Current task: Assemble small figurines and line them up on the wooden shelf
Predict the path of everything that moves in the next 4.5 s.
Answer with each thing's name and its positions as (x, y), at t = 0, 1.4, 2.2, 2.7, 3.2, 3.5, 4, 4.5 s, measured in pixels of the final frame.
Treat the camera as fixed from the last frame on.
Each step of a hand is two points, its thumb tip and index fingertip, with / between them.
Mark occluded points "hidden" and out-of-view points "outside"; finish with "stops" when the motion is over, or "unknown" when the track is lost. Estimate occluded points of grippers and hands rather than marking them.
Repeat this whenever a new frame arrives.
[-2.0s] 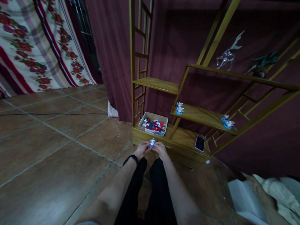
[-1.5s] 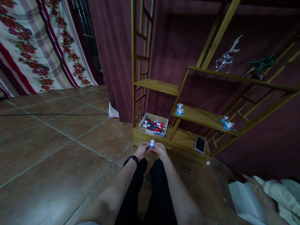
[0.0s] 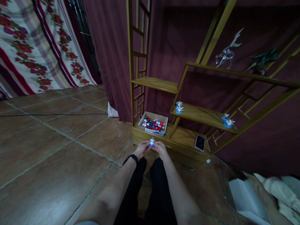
small white and purple figurine: (152, 142) (152, 143) (153, 142) (153, 144) (153, 144) (154, 142) (156, 141) (160, 140)
left hand: (150, 143)/(150, 143) (150, 143)/(150, 143) (151, 144)/(151, 143) (151, 143)/(151, 141) (152, 143)/(152, 141) (151, 143)/(152, 142) (155, 145)/(155, 141) (159, 145)/(159, 141)
right hand: (154, 143)/(155, 144) (154, 144)/(154, 144) (154, 143)/(155, 144) (155, 144)/(156, 142) (155, 144)/(156, 142) (156, 142)/(156, 142) (157, 143)/(157, 142) (161, 144)/(160, 142)

